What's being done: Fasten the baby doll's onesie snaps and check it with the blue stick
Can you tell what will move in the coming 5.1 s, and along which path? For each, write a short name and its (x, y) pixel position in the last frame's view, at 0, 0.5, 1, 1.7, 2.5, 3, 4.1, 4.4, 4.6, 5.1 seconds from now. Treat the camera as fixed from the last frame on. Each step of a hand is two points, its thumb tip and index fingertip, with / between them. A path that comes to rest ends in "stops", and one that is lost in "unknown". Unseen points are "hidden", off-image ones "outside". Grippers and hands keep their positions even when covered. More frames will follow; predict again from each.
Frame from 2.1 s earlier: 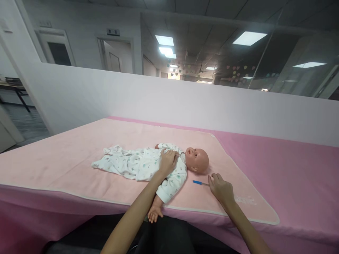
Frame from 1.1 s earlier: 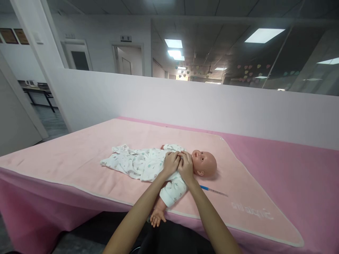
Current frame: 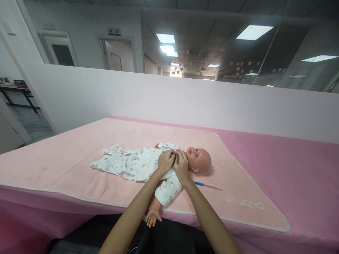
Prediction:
left hand: (174, 154)/(176, 156) (174, 155)/(176, 156) (174, 155)/(176, 157) (173, 157)/(177, 156) (166, 159)/(167, 159) (165, 158)/(168, 153) (166, 156)/(168, 156) (166, 157)/(167, 157) stops
right hand: (178, 157)/(173, 152) (178, 158)/(173, 151) (178, 158)/(173, 152) (179, 158)/(174, 153) (172, 161)/(168, 158) (172, 157)/(169, 157) (172, 157)/(168, 158) (171, 158)/(168, 158) (173, 157)/(169, 157) (174, 156)/(170, 155)

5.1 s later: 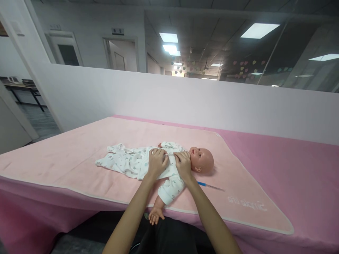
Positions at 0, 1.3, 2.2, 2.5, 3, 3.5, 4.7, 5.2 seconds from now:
blue-capped stick: (210, 186) (210, 186) (210, 186) (210, 186) (210, 187) (196, 159) hidden hidden
left hand: (167, 155)/(168, 156) (158, 159)/(160, 157) (157, 158)/(158, 159) (149, 157)/(152, 154) (181, 152)/(183, 151) (177, 146)/(174, 152) (171, 149)/(174, 145) (169, 151)/(173, 144)
right hand: (177, 156)/(172, 155) (180, 156)/(175, 153) (180, 156)/(174, 153) (195, 166)/(189, 162) (222, 191)/(217, 189) (206, 162)/(201, 163) (184, 153)/(183, 157) (201, 145)/(197, 150)

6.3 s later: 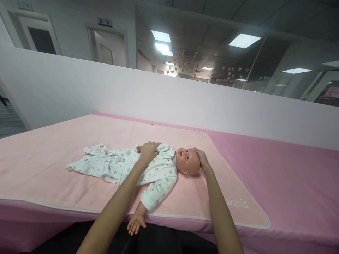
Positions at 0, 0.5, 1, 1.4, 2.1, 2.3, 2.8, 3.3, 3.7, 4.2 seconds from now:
left hand: (156, 151)/(161, 144) (157, 152)/(161, 144) (157, 152)/(161, 144) (157, 152)/(161, 144) (156, 152)/(161, 145) (157, 152)/(161, 145) (157, 152)/(161, 144) (154, 148)/(154, 142) (151, 143)/(152, 142) (169, 156)/(170, 151)
right hand: (194, 148)/(190, 150) (193, 148)/(190, 150) (194, 148)/(190, 150) (193, 148)/(190, 150) (206, 145)/(201, 144) (193, 149)/(189, 150) (194, 149)/(190, 151) stops

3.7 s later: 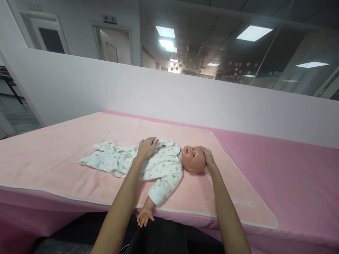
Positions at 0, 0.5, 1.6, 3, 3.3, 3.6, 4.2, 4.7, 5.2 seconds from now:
blue-capped stick: hidden hidden (181, 145) (202, 187) stops
left hand: (157, 140)/(158, 139) (175, 153)/(176, 148) (167, 140)/(166, 146) (171, 150)/(176, 149) (170, 151)/(175, 151) (172, 153)/(176, 150) (172, 152)/(175, 151) stops
right hand: (199, 147)/(196, 149) (199, 147)/(196, 151) (183, 145)/(182, 148) (176, 154)/(173, 150) stops

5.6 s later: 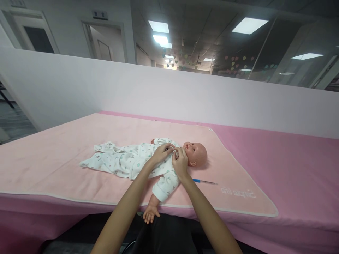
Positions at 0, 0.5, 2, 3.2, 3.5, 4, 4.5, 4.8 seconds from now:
left hand: (173, 149)/(176, 147) (168, 145)/(173, 142) (164, 156)/(164, 155) (164, 155)/(163, 154) (162, 156)/(162, 154) (159, 153)/(163, 151) (151, 157)/(155, 155) (149, 161)/(151, 157)
right hand: (176, 153)/(173, 150) (178, 150)/(174, 147) (168, 152)/(166, 154) (167, 152)/(165, 152) (167, 152)/(164, 153) (168, 151)/(165, 152) (172, 151)/(167, 149) (155, 155)/(151, 156)

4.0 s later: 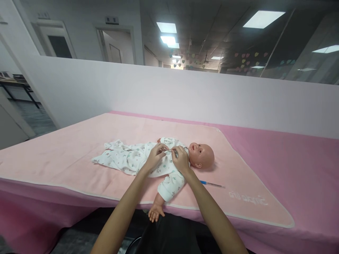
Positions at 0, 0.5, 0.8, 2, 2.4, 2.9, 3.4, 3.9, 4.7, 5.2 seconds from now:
blue-capped stick: (211, 184) (211, 184) (211, 184) (211, 184) (211, 184) (211, 184) (211, 184) (211, 184) (205, 177) (242, 144)
left hand: (165, 153)/(169, 151) (157, 156)/(161, 154) (155, 159)/(157, 156) (158, 160)/(159, 159) (156, 157)/(157, 152) (152, 159)/(156, 157) (156, 157)/(156, 156) (148, 152)/(147, 153) (181, 152)/(182, 152) (180, 153)/(182, 152)
right hand: (174, 151)/(170, 151) (178, 151)/(172, 149) (160, 154)/(157, 155) (162, 157)/(161, 158) (161, 154)/(160, 156) (161, 154)/(160, 156) (164, 152)/(163, 151) (176, 161)/(171, 158) (203, 171)/(206, 177) (234, 141)/(223, 154)

